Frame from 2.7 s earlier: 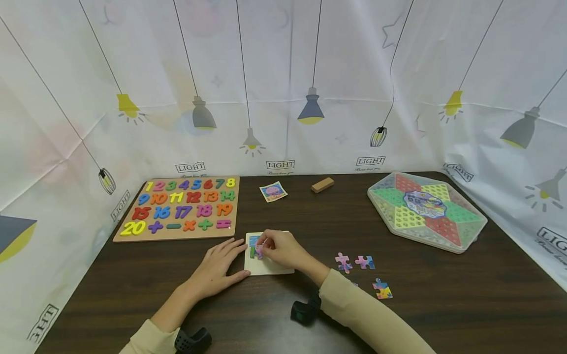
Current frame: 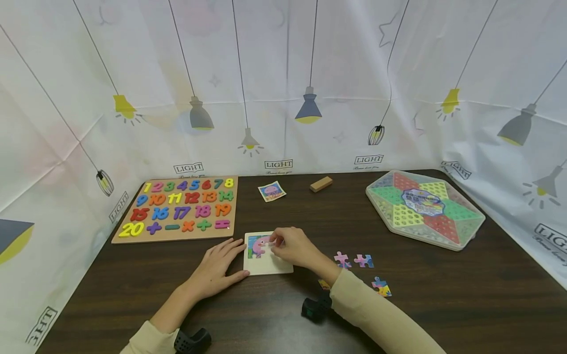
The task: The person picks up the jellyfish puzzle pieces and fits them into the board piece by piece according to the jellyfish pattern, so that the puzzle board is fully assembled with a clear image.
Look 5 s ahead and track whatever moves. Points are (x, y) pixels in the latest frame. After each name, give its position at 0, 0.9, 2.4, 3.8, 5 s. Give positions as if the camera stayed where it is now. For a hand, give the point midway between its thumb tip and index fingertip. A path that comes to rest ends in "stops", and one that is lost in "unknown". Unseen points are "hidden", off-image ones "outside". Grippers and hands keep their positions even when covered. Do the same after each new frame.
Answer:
pink and purple puzzle piece: (342, 260) hidden (341, 261) (344, 257) (331, 250)
right hand: (281, 244) (307, 245) (348, 258) (351, 254) (341, 241)

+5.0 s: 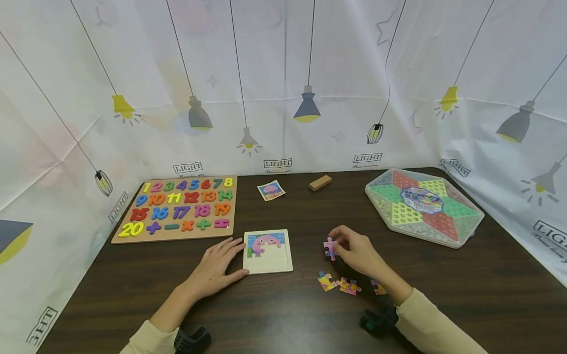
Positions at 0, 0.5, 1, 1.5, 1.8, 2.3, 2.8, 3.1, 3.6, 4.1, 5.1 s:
pink and purple puzzle piece: (330, 248) (316, 243) (300, 240) (283, 238) (272, 243) (266, 244) (265, 248) stops
right hand: (340, 239) (326, 235) (311, 231) (294, 230) (285, 233) (276, 236) (277, 238) (277, 239) (277, 241) (279, 243) (299, 239)

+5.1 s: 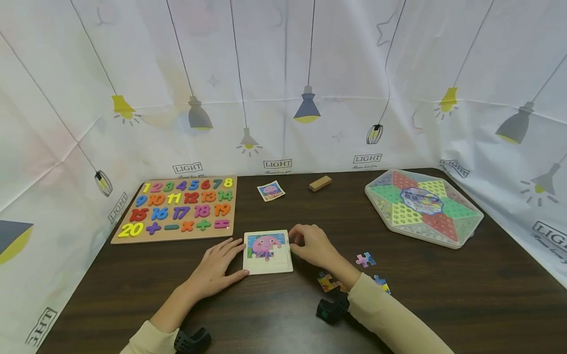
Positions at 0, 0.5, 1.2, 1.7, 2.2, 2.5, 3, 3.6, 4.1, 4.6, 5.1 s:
pink and blue puzzle piece: (366, 260) (366, 260) (367, 258) (367, 257) (366, 260) (367, 259) (368, 259) (364, 258) (364, 258) (364, 256) (353, 250)
right hand: (299, 240) (317, 240) (348, 243) (365, 249) (371, 257) (373, 258) (372, 259) (371, 258) (367, 255) (369, 253) (361, 245)

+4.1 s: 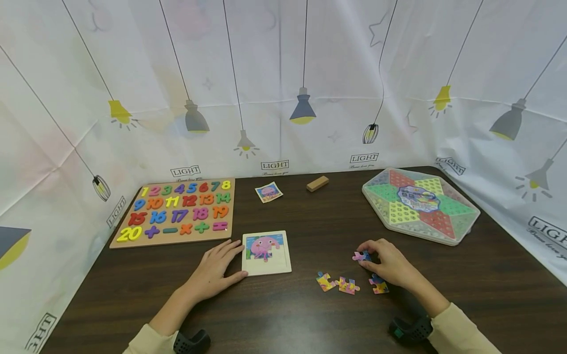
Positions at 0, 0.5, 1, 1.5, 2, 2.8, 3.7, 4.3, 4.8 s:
pink and blue puzzle piece: (361, 257) (362, 254) (351, 249) (334, 244) (313, 243) (283, 249) (279, 248) stops
right hand: (365, 254) (367, 251) (359, 244) (341, 238) (322, 238) (294, 243) stops

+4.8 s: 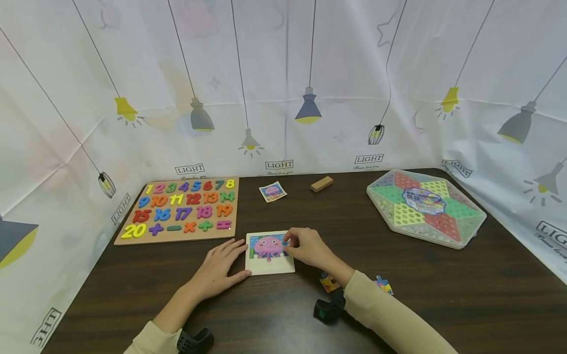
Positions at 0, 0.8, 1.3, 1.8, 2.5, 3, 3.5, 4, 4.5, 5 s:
yellow corner puzzle piece with blue and pink: (329, 283) (329, 283) (329, 283) (328, 283) (328, 282) (329, 283) (331, 285) (325, 276) (307, 266) (282, 263)
right hand: (294, 244) (316, 254) (331, 268) (333, 277) (333, 277) (333, 278) (336, 280) (331, 266) (314, 257) (291, 251)

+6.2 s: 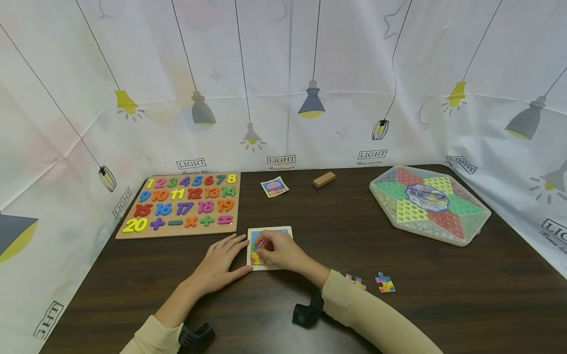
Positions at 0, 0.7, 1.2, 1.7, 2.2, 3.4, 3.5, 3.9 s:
right hand: (267, 247) (268, 249) (269, 249) (267, 251) (269, 251) (316, 255) (321, 255) (340, 259)

